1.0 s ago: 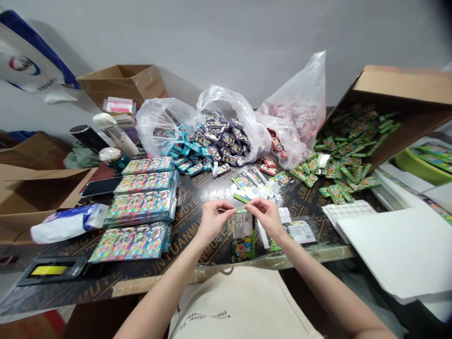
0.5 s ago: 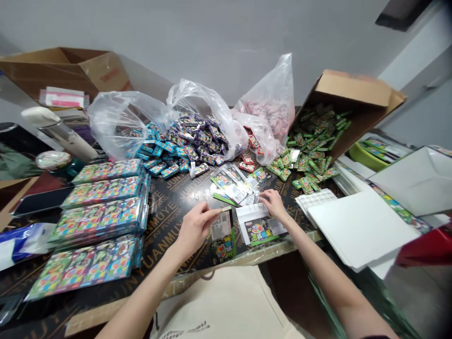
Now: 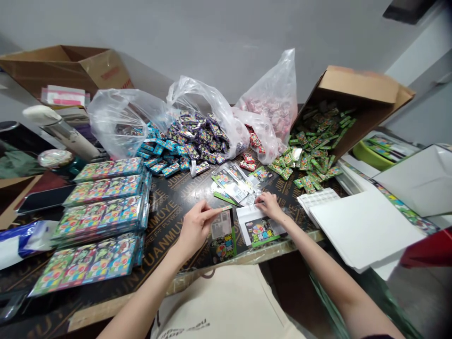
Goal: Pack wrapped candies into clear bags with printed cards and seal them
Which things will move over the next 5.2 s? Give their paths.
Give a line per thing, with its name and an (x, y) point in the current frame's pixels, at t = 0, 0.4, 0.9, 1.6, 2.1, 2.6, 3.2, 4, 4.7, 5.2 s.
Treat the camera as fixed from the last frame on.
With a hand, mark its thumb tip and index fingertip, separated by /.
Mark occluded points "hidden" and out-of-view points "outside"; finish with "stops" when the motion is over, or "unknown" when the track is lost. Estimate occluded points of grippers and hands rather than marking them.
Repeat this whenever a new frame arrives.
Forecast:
clear candy bag with printed card: (222, 235) (222, 235) (221, 239) (204, 230) (217, 218) (207, 240) (207, 240) (205, 242) (204, 244) (118, 264)
left hand: (216, 215)/(225, 211) (215, 215)/(223, 212) (213, 218)/(215, 220) (191, 208)/(191, 213) (202, 234)/(198, 222) (203, 219)/(204, 217) (196, 225)/(213, 215) (200, 220)/(201, 220) (203, 220)/(200, 219) (131, 290)/(137, 268)
right hand: (257, 205)/(257, 205) (256, 206)/(255, 207) (224, 204)/(227, 206) (231, 204)/(232, 190) (230, 206)/(232, 191) (217, 213)/(214, 213) (251, 205)/(252, 206) (249, 202)/(252, 204) (198, 215)/(203, 213) (221, 193)/(227, 181)

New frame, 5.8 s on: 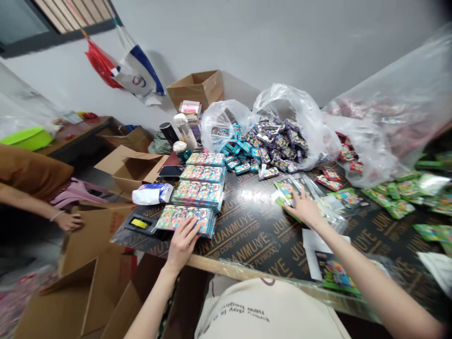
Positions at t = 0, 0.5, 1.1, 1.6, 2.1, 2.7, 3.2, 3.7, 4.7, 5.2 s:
clear candy bag with printed card: (290, 192) (301, 189) (278, 241) (278, 242) (275, 244) (259, 244) (260, 251) (279, 231) (286, 234) (286, 244)
left hand: (201, 236)/(207, 225) (263, 220)/(259, 203) (274, 225)/(288, 227) (280, 224)/(284, 222) (282, 235)/(286, 224) (279, 237)/(284, 223) (278, 229)/(282, 222) (277, 213)/(274, 219) (287, 242)/(291, 229) (284, 236)/(290, 230)
right hand: (288, 203)/(296, 191) (294, 199)/(292, 200) (289, 209)/(292, 200) (284, 221)/(285, 199) (286, 216)/(290, 201) (284, 235)/(279, 225) (279, 220)/(281, 221) (278, 215)/(274, 209) (292, 230)/(283, 207) (293, 231)/(284, 214)

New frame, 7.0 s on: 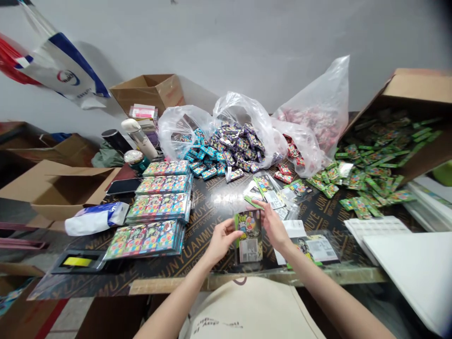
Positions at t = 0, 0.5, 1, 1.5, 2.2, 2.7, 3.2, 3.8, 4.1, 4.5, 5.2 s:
clear candy bag with printed card: (249, 237) (256, 243) (255, 250) (255, 250) (255, 248) (232, 231) (217, 236) (213, 236) (213, 236) (213, 236) (227, 230)
blue wrapped candy: hidden hidden hidden hidden hidden hidden (206, 173) (230, 202) (235, 228) (249, 217) (254, 229)
left hand: (245, 232)/(246, 221) (244, 220)/(245, 213) (247, 224)/(247, 224) (246, 227)/(245, 223) (244, 227)/(243, 228) (221, 222)/(212, 201) (242, 253)/(235, 221) (226, 216)/(226, 207) (237, 213)/(238, 208) (244, 228)/(239, 211) (239, 246)/(238, 211)
right hand: (260, 210)/(252, 207) (259, 212)/(255, 210) (260, 223)/(255, 220) (258, 225)/(252, 220) (263, 236)/(261, 216) (242, 223)/(237, 220) (200, 177)/(208, 164) (231, 212)/(221, 195) (232, 236)/(217, 213) (251, 231)/(247, 205) (255, 249)/(251, 214)

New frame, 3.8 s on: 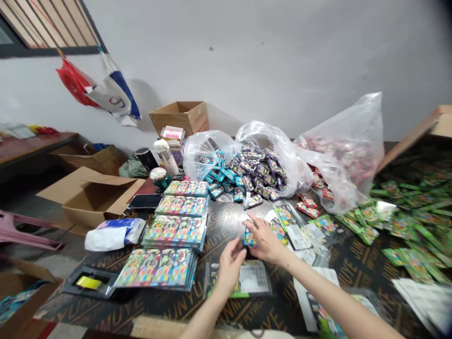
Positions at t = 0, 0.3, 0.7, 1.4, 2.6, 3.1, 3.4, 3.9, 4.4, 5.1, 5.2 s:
clear candy bag with printed card: (238, 280) (238, 280) (238, 280) (251, 275) hidden hidden (229, 284) (229, 284) (229, 284) (241, 282) (241, 281)
blue wrapped candy: (251, 235) (259, 272) (275, 260) (280, 276) hidden hidden hidden hidden hidden hidden hidden
purple wrapped candy: hidden hidden hidden hidden hidden hidden hidden (271, 292) (273, 276) (285, 271) (285, 277)
left hand: (248, 254)/(246, 241) (261, 254)/(261, 245) (270, 275)/(262, 248) (261, 294)/(260, 249) unknown
right hand: (251, 248)/(242, 226) (255, 283)/(240, 251) (277, 279)/(273, 244) (281, 305)/(276, 255) unknown

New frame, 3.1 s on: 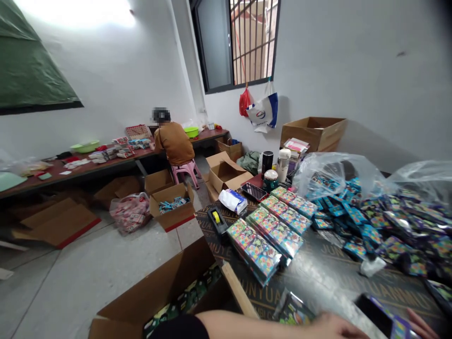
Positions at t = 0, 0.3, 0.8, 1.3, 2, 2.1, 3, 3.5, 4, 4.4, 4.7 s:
clear candy bag with printed card: hidden (303, 321) (303, 321) (303, 321) (323, 338) outside (326, 337) outside outside outside outside
red wrapped candy: hidden hidden hidden hidden hidden hidden hidden (417, 323) outside (376, 336) (376, 336)

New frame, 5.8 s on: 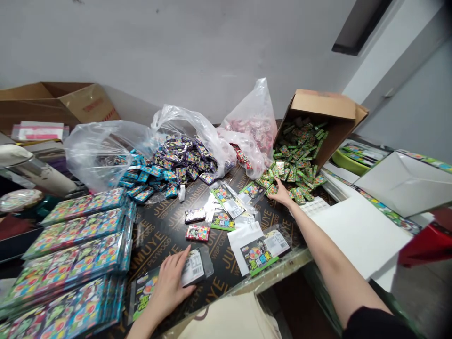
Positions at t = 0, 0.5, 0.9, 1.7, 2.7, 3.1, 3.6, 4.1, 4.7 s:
clear candy bag with printed card: (171, 281) (158, 291) (158, 291) (172, 276) (175, 263) (193, 278) (194, 277) (193, 281) (205, 274)
green wrapped candy: (272, 189) (203, 243) (205, 261) (204, 249) (188, 240) hidden hidden hidden hidden
left hand: (187, 283)/(190, 248) (202, 247)/(192, 231) (198, 265)/(189, 239) (191, 283)/(178, 237) (194, 270)/(170, 233) (180, 249)/(186, 245) (185, 247)/(184, 243) (188, 246)/(186, 246) (193, 251)/(192, 249)
right hand: (270, 194)/(275, 178) (210, 266)/(207, 240) (211, 274)/(200, 246) (212, 268)/(199, 228) (201, 251)/(198, 212) (196, 234)/(203, 217) (200, 234)/(199, 232) (197, 238)/(198, 240) (210, 237)/(206, 236)

